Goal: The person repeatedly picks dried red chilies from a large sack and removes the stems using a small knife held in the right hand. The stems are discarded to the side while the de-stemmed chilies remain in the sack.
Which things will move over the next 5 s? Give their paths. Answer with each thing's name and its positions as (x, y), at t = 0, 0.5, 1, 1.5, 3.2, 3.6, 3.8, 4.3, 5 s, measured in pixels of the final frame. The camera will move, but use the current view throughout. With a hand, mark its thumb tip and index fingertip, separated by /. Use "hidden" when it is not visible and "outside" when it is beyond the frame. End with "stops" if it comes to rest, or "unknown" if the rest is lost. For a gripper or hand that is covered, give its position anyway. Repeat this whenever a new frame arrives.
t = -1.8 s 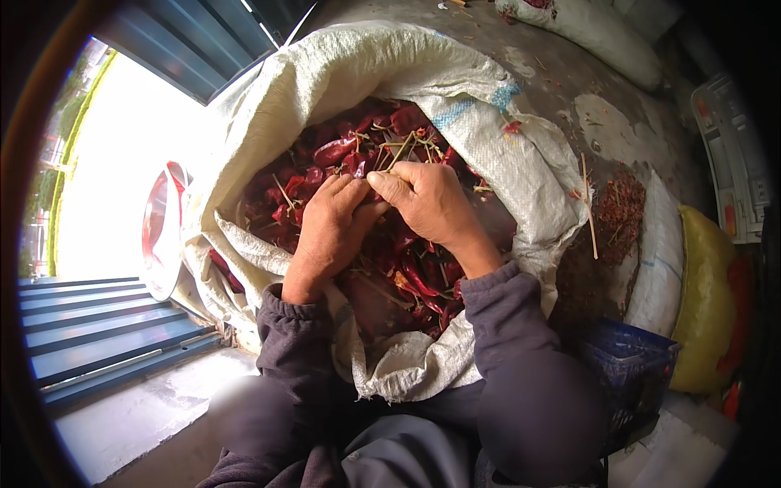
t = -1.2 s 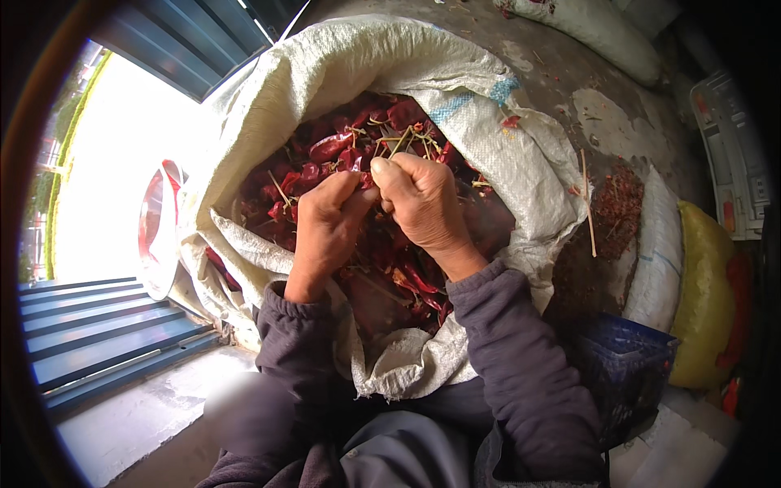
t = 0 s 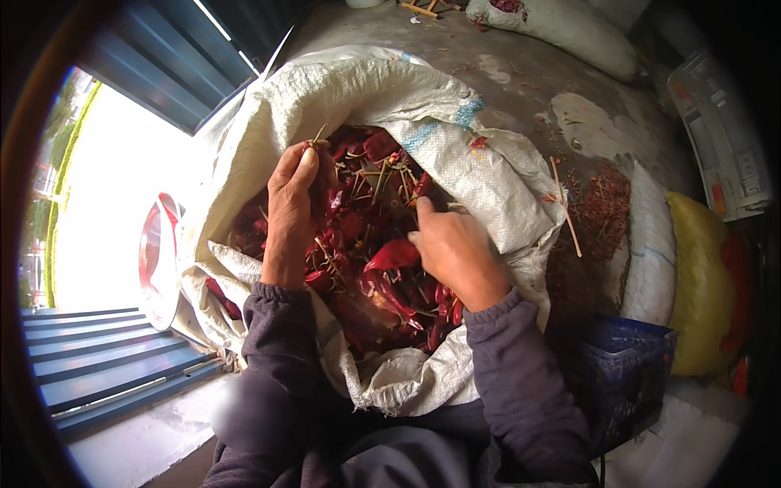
metal scissors with dark handles: (437, 205) (380, 196) (350, 183) (359, 185) (396, 173) (383, 164) stops
handful of dried red chilies: (321, 168) (306, 167) (305, 175) (316, 188) (310, 192) (333, 196) (338, 199) (335, 189) (368, 204)
bunch of pale chili stems: hidden hidden hidden hidden hidden hidden hidden (373, 185) (392, 193)
left hand: (310, 147)/(324, 142) (303, 151)/(308, 146) (299, 156)/(308, 150) (315, 170)/(323, 169) (339, 187)/(318, 184) (338, 199)/(340, 176) (336, 189)/(344, 170) (348, 182)/(355, 178) (380, 219)/(367, 216)
right hand: (413, 233)/(425, 206) (393, 248)/(406, 195) (361, 277)/(390, 182) (356, 248)/(381, 188) (414, 213)/(423, 180) (396, 204)/(399, 183) (366, 213)/(364, 196) (373, 195)/(378, 184) (378, 200)/(404, 205)

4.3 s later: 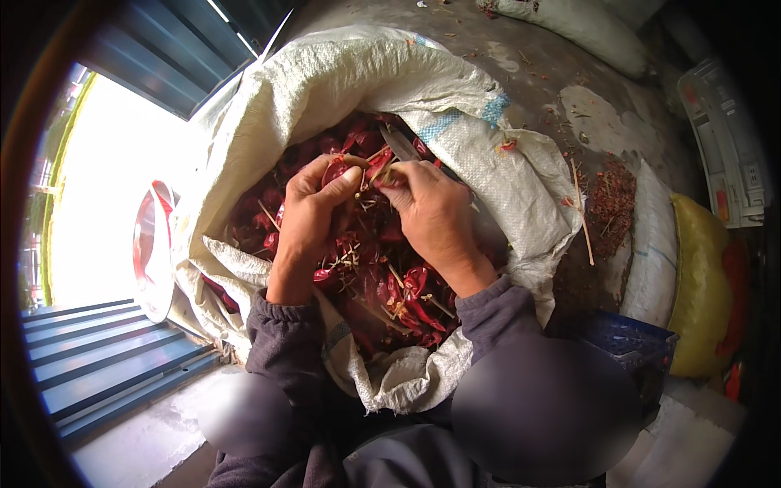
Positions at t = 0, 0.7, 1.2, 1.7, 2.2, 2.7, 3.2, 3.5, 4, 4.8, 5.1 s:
handful of dried red chilies: (344, 181) (379, 197) (369, 196) (283, 169) (328, 187) (333, 178) (372, 196) (377, 205) (338, 188) (295, 173) (378, 197)
bunch of pale chili stems: (386, 177) (407, 187) (401, 190) (438, 170) (400, 176) (405, 180) (410, 184) (427, 172) (458, 152) hidden hidden
left hand: (359, 173)/(365, 169) (391, 213)/(378, 210) (390, 208)/(385, 189) (295, 165)/(293, 150) (348, 184)/(351, 166) (349, 173)/(346, 146) (388, 201)/(383, 179) (386, 212)/(386, 192) (352, 190)/(351, 177) (309, 162)/(305, 155) (385, 199)/(385, 185)
right hand: (386, 187)/(392, 176) (392, 195)/(418, 200) (408, 165)/(404, 196) (456, 147)/(445, 162) (397, 171)/(401, 203) (376, 192)/(383, 190) (382, 192)/(408, 200) (392, 200)/(412, 215) (469, 141)/(467, 187) (396, 184)/(401, 191) (384, 193)/(411, 197)

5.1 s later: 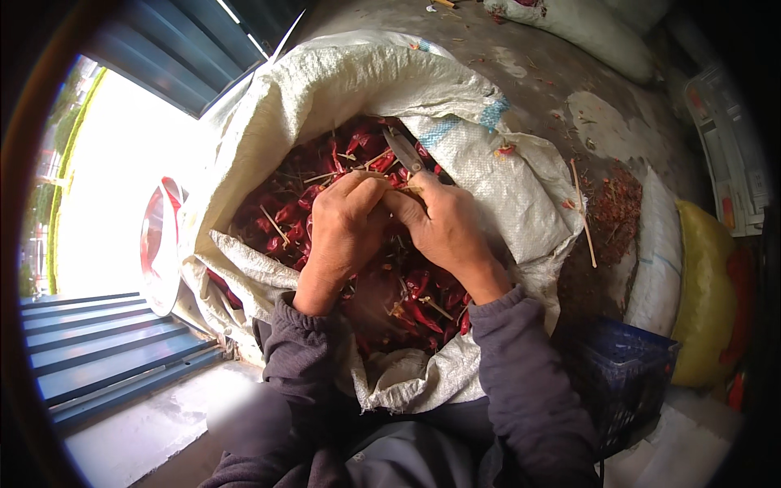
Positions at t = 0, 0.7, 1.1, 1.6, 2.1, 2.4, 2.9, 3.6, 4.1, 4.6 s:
smaller white woven sack: (214, 296) (214, 296) (214, 296) (214, 296) (233, 280) (239, 281) (216, 301) (223, 329) (224, 314) (228, 292)
handful of dried red chilies: (381, 198) (377, 205) (358, 202) (189, 255) hidden hidden hidden hidden hidden hidden
bunch of pale chili stems: hidden hidden (474, 144) (450, 177) (445, 183) (434, 188) (433, 183) (435, 182) (434, 199) (447, 197)
left hand: (388, 199)/(388, 185) (384, 206)/(389, 193) (378, 197)/(375, 190) (171, 236)/(173, 224) (220, 291)/(208, 302) (261, 323)/(262, 322) (180, 349)/(185, 336) (192, 392)/(197, 375) (236, 332)/(215, 326) (260, 274)/(256, 263)
right hand: (386, 194)/(413, 198) (394, 195)/(412, 212) (475, 142)/(451, 165) (456, 154)/(446, 173) (443, 156)/(439, 178) (434, 161)/(432, 184) (433, 156)/(430, 179) (432, 159)/(427, 179) (430, 173)/(429, 195) (445, 170)/(446, 191)

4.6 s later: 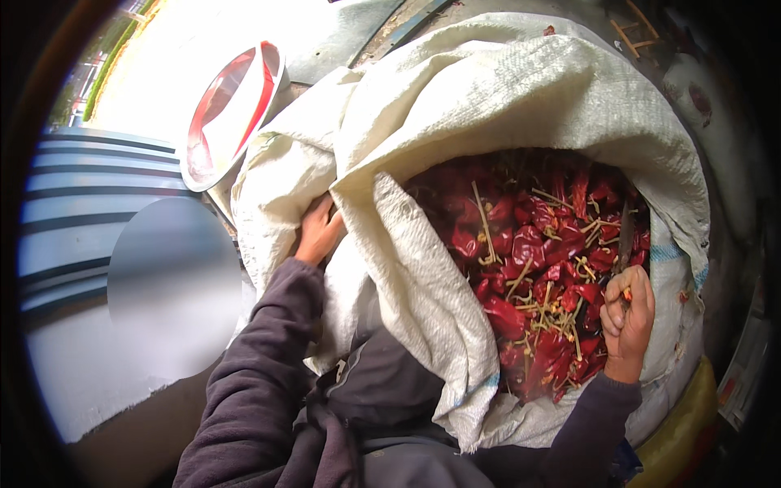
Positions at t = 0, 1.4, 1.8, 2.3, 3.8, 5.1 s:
smaller white woven sack: (299, 213) hidden (282, 224) stops
handful of dried red chilies: hidden (566, 217) (620, 260) (617, 273) (604, 279) (584, 212)
bunch of pale chili stems: (626, 294) hidden (640, 270) hidden (636, 283) (652, 299)
left hand: (346, 209)/(345, 192) (565, 226)/(569, 203) (610, 267)/(622, 250) (611, 279)/(625, 263) (589, 273)/(611, 271) (603, 212)/(609, 167)
right hand: (639, 271)/(628, 288) (610, 272)/(596, 275) (635, 277)/(632, 278) (636, 278)/(633, 280) (630, 277)/(630, 280) (674, 284)/(659, 274)

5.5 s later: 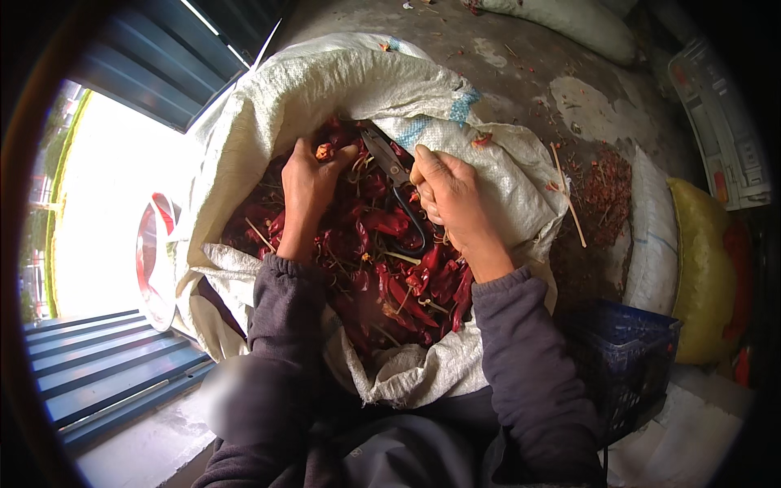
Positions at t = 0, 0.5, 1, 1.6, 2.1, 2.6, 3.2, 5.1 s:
handful of dried red chilies: (325, 154) (395, 179) (367, 184) (383, 200) (336, 180) (305, 174) (296, 179) (371, 214)
left hand: (349, 152)/(330, 148) (404, 217)/(410, 189) (387, 182)/(386, 176) (399, 201)/(394, 188) (364, 179)/(359, 165) (333, 167)/(322, 163) (328, 164)/(319, 174) (377, 209)/(384, 194)
right hand: (415, 149)/(416, 180) (414, 169)/(408, 183) (391, 189)/(407, 190) (402, 181)/(419, 194) (374, 198)/(388, 191) (377, 233)/(399, 227) (385, 184)/(379, 198) (388, 194)/(408, 209)

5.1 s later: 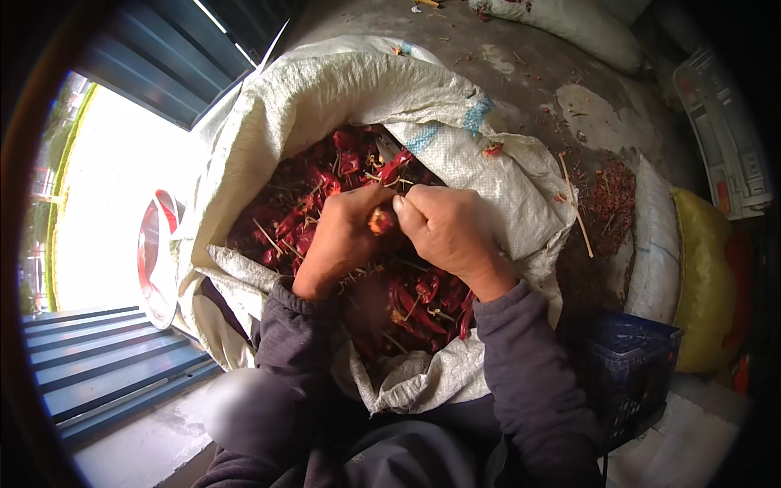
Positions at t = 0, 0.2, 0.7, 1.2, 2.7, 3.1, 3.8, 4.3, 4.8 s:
handful of dried red chilies: (381, 218) (353, 217) (323, 181) (310, 177) (369, 211) (379, 220) (353, 205) (349, 204) (332, 200)
broad dried red chili: (390, 205) (380, 203) (351, 201) hidden hidden hidden hidden hidden hidden
slender dried red chili: (394, 167) (394, 167) (394, 167) (410, 156) (385, 194) (388, 198) (381, 199) (374, 195) (358, 190)
bunch of pale chili stems: hidden hidden hidden hidden hidden hidden (414, 180) (411, 176) (555, 114)
left hand: (386, 213)/(393, 198) (387, 211)/(388, 207) (344, 175)/(339, 165) (345, 165)/(340, 164) (380, 210)/(379, 190) (377, 212)/(389, 192) (389, 209)/(385, 196) (385, 206)/(380, 189) (367, 196)/(361, 184)
right hand: (399, 198)/(419, 214) (397, 194)/(404, 222) (411, 169)/(413, 168) (405, 173)/(403, 166) (380, 197)/(401, 195) (400, 196)/(415, 201) (392, 183)/(402, 197) (392, 174)/(394, 199) (553, 115)/(562, 113)

